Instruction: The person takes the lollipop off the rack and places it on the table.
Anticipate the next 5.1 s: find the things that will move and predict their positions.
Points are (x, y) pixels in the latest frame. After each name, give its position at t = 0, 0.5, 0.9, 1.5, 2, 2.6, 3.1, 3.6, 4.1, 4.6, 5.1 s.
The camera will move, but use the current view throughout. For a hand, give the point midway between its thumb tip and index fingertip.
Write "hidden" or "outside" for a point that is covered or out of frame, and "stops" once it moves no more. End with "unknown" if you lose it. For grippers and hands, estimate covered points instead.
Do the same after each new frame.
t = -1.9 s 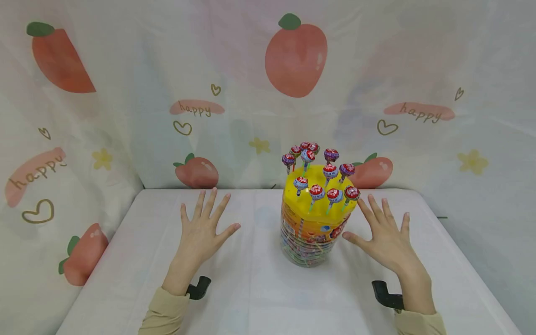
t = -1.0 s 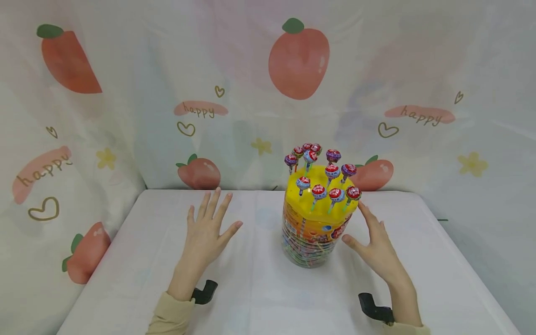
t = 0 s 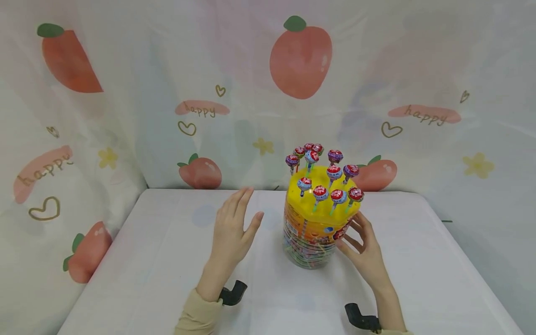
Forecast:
blue-wrapped lollipop: (305, 184) (305, 184) (305, 184) (304, 184) (304, 184) (303, 182) (294, 179) (282, 188) (273, 200) (268, 206) (267, 211)
left hand: (267, 201) (284, 195) (301, 191) (309, 188) (310, 188) (309, 186) (300, 184) (290, 192) (282, 203) (276, 210) (274, 216)

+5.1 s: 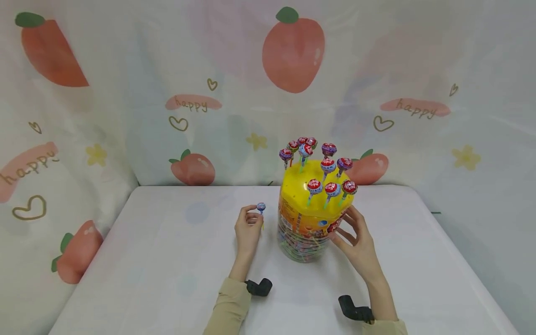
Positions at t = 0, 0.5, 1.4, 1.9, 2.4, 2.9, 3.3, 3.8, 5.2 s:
blue-wrapped lollipop: (261, 207) (259, 214) (258, 218) stops
left hand: (269, 212) (267, 217) (266, 220) (265, 220) (268, 212) (269, 206) (279, 203) (300, 200) (319, 192)

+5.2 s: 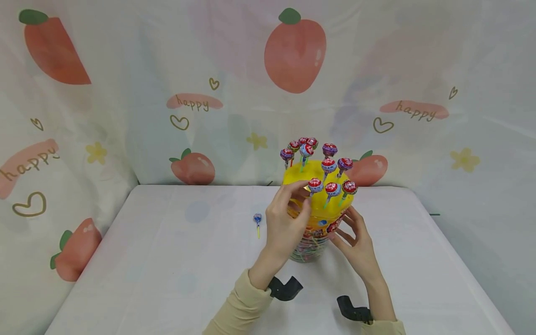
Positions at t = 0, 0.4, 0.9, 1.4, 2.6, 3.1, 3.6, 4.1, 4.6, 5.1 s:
blue-wrapped lollipop: (315, 186) (315, 184) (313, 181) (299, 189) (257, 200) (254, 208) (251, 214) stops
left hand: (319, 192) (319, 190) (317, 188) (304, 194) (265, 206) (261, 213) (258, 219) (258, 220) (257, 221) (256, 214)

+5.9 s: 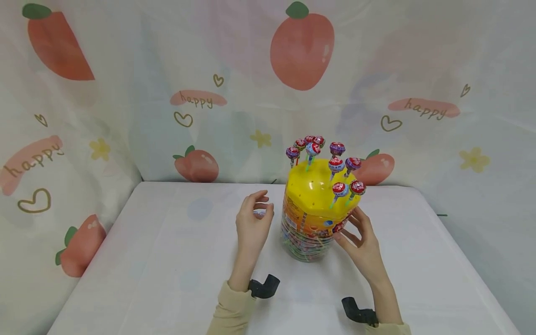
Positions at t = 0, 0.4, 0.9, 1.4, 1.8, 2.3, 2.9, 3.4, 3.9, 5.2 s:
blue-wrapped lollipop: (340, 190) (340, 190) (340, 190) (340, 190) (340, 190) (340, 189) (338, 187) (319, 190) (292, 196) (256, 202)
left hand: (279, 198) (300, 200) (324, 201) (338, 198) (343, 195) (347, 194) (345, 192) (328, 193) (301, 198) (265, 208)

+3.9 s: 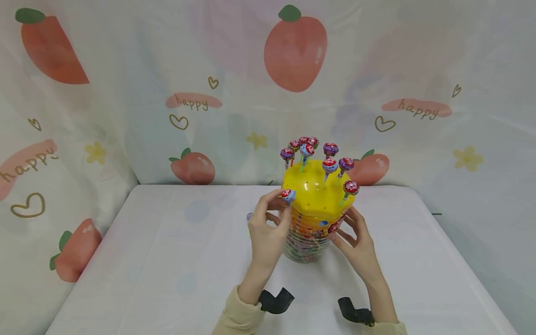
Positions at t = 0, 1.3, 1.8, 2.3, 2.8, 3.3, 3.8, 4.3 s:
blue-wrapped lollipop: (287, 196) (252, 204) (245, 210) (242, 216) stops
left hand: (296, 198) (261, 209) (254, 214) (250, 218) (250, 218) (247, 220) (247, 215) (268, 207)

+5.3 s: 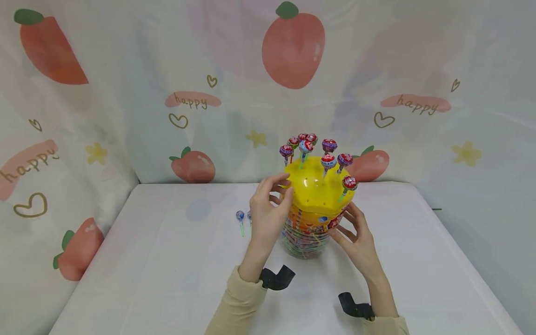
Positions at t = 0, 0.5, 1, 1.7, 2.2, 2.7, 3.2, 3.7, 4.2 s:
blue-wrapped lollipop: (328, 162) (328, 162) (329, 162) (327, 162) (325, 161) (293, 178) (261, 196) (243, 202) (232, 207)
left hand: (300, 182) (323, 172) (335, 167) (334, 166) (330, 165) (301, 182) (271, 199) (252, 207) (241, 212)

